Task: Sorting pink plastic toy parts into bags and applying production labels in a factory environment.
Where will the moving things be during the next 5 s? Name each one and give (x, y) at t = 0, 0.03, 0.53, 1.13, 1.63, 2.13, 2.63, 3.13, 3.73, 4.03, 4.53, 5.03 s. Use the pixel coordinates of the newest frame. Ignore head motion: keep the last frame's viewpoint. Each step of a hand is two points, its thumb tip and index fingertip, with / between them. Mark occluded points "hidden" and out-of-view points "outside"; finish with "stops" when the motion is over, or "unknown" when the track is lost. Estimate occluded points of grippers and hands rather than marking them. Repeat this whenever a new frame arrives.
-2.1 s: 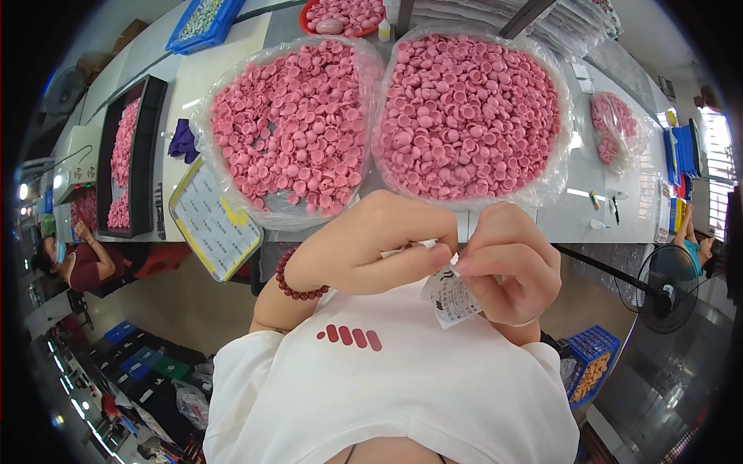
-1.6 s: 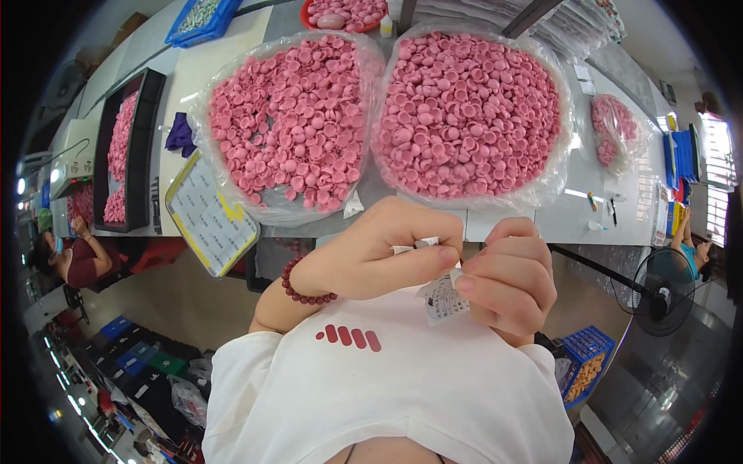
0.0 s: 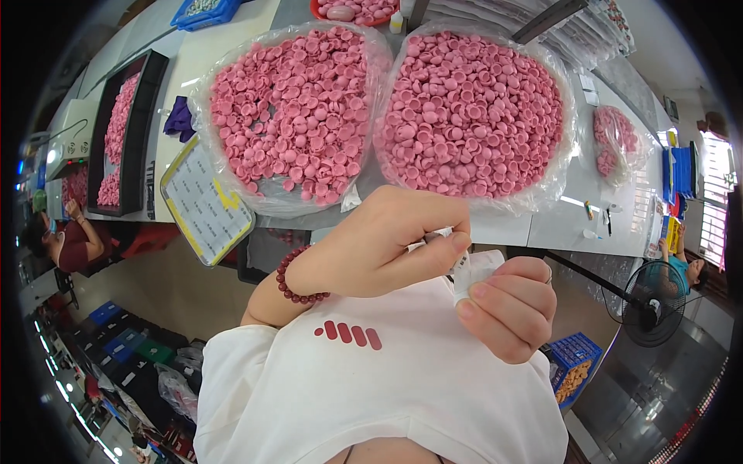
white paper label marked 26: (474, 274) (473, 280) (464, 266) (450, 257) (490, 225) (504, 238) (517, 243) (510, 210) (506, 207) (503, 212) (500, 224) (505, 217)
crumpled white tape scrap: (432, 238) (426, 224) (413, 221) (437, 198) (406, 181) (434, 175) hidden hidden (383, 180) hidden hidden hidden
left hand: (449, 228)/(440, 235) (447, 221)/(439, 226) (427, 188)/(422, 217) (440, 182)/(448, 203) (420, 143)/(407, 173) (430, 156)/(429, 190) (436, 163)/(444, 189) (399, 136)/(409, 169) (410, 138)/(433, 117) (392, 135)/(418, 132) (353, 158)/(360, 158) (235, 195)/(254, 203)
right hand: (466, 304)/(461, 313) (465, 307)/(460, 316) (485, 254)/(510, 261) (465, 236)/(475, 222) (496, 197)/(497, 181) (507, 209)/(510, 187) (521, 223)/(525, 192) (534, 205)/(525, 169) (530, 195)/(521, 171) (528, 198)/(517, 180) (522, 200)/(508, 192) (518, 193)/(507, 186)

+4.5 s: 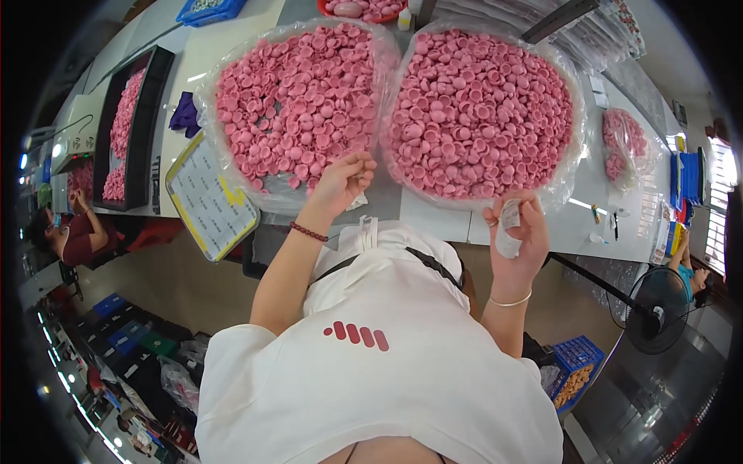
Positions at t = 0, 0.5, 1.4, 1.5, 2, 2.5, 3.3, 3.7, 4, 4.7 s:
white paper label marked 26: (507, 230) (513, 223) (498, 206) (499, 209) (498, 208) (497, 173) (487, 100) (466, 85) (490, 116) (489, 113)
crumpled white tape scrap: hidden hidden (258, 240) (263, 232) (279, 213) hidden hidden hidden hidden hidden
left hand: (361, 157)/(368, 156) (241, 191)/(260, 199) (244, 240)/(254, 235) (248, 228)/(260, 222) (270, 209)/(275, 208) (339, 92)/(342, 103) (411, 21)/(405, 16) outside outside outside
right hand: (531, 206)/(517, 198) (527, 199)/(516, 191) (511, 178)/(501, 174) (514, 181)/(505, 177) (513, 183)/(504, 180) (508, 154)/(503, 151) (497, 95)/(499, 87) (477, 79)/(484, 65) (499, 108)/(503, 99) (497, 105)/(502, 97)

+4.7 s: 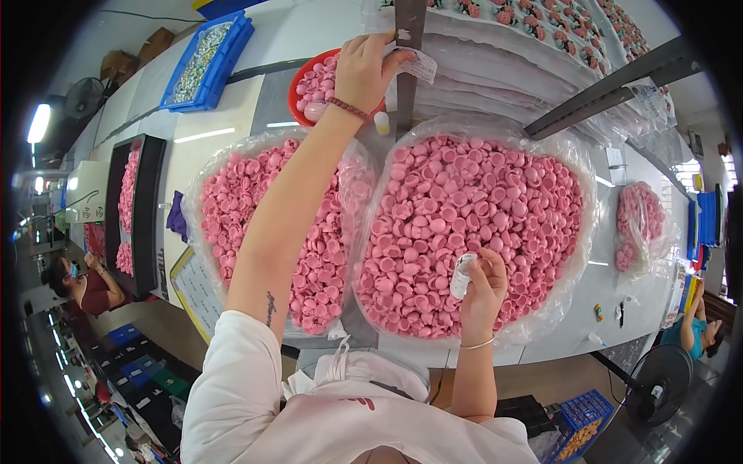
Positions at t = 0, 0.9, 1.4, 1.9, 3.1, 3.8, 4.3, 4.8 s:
white paper label marked 26: (462, 275) (473, 278) (479, 284) (476, 283) (411, 452) (401, 458) (442, 458) (369, 434)
white paper label marked 58: (417, 65) (420, 62) (417, 64) (414, 62) (387, 404) (375, 416) (360, 421) (345, 426)
left hand: (409, 55)/(393, 39) (409, 47)/(390, 45) (399, 42)/(386, 44) (398, 39)/(386, 47) (352, 415)/(357, 375) (331, 427)/(340, 415) (345, 425)/(341, 409) (355, 444)/(346, 414)
right hand: (473, 264)/(482, 249) (484, 267)/(490, 256) (491, 274)/(495, 266) (488, 274)/(493, 267) (424, 412)/(417, 413) (417, 433)/(405, 420) outside/(473, 441) outside/(416, 447)

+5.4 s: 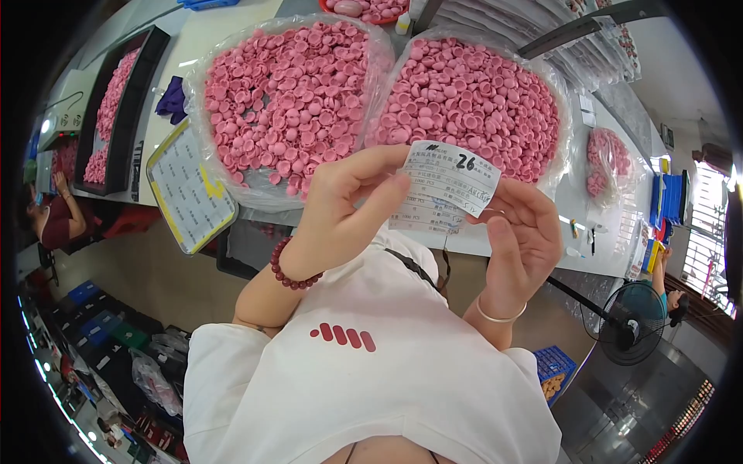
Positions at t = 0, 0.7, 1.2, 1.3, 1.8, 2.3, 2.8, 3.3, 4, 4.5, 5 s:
white paper label marked 26: (452, 177) (447, 182) (441, 197) (445, 201) (440, 198) (435, 151) (399, 19) outside outside outside outside
white paper label marked 58: (424, 216) (422, 219) (416, 235) (417, 237) (432, 235) hidden hidden hidden hidden hidden hidden
left hand: (401, 183)/(413, 156) (396, 180)/(409, 150) (393, 201)/(404, 146) (395, 201)/(404, 146) (417, 201)/(402, 132) (423, 159)/(420, 99) (387, 19)/(390, 10) outside outside outside outside
right hand: (500, 220)/(506, 181) (485, 214)/(504, 183) (465, 208)/(492, 176) (468, 210)/(492, 172) (446, 217)/(451, 198) (442, 172)/(446, 160) outside outside outside outside outside

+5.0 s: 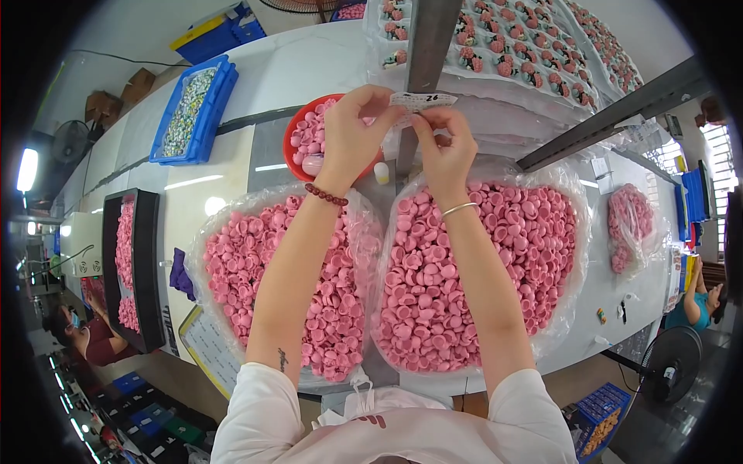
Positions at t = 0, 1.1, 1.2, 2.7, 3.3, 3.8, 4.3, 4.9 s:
red plastic stool with brown seat: (471, 404) (471, 404) (471, 404) (471, 404) (471, 404) (471, 404) (471, 404) (450, 413)
left hand: (399, 110)/(388, 99) (378, 386)/(377, 368) (377, 389)/(376, 371) (381, 377)/(410, 370) (382, 373)/(413, 371) (381, 381)/(408, 376) (376, 385)/(406, 378) (361, 389)/(384, 386)
right hand: (417, 120)/(426, 115) (495, 298)/(514, 277) (493, 294)/(512, 273) (409, 442)/(410, 439) (337, 449)/(335, 447) (410, 450)/(412, 446) (432, 418)/(438, 409) (394, 406)/(394, 399)

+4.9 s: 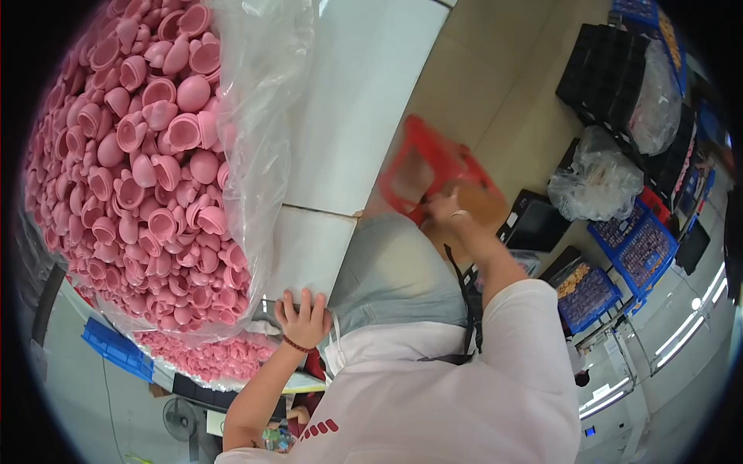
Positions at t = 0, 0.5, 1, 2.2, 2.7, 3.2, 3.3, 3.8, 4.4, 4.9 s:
red plastic stool with brown seat: (455, 200) (420, 165) hidden hidden hidden hidden hidden hidden hidden hidden
left hand: (321, 308)/(318, 291) (324, 299)/(327, 277) (390, 408)/(377, 401) (288, 352)/(282, 348) unknown
right hand: (432, 217)/(425, 210) (435, 176)/(428, 170) (436, 138)/(430, 135) (290, 203)/(307, 187) (295, 194)/(312, 183) (275, 210)/(284, 191) (313, 196)/(317, 180) (294, 133)/(307, 138) (275, 217)/(308, 201) (290, 210)/(310, 192)

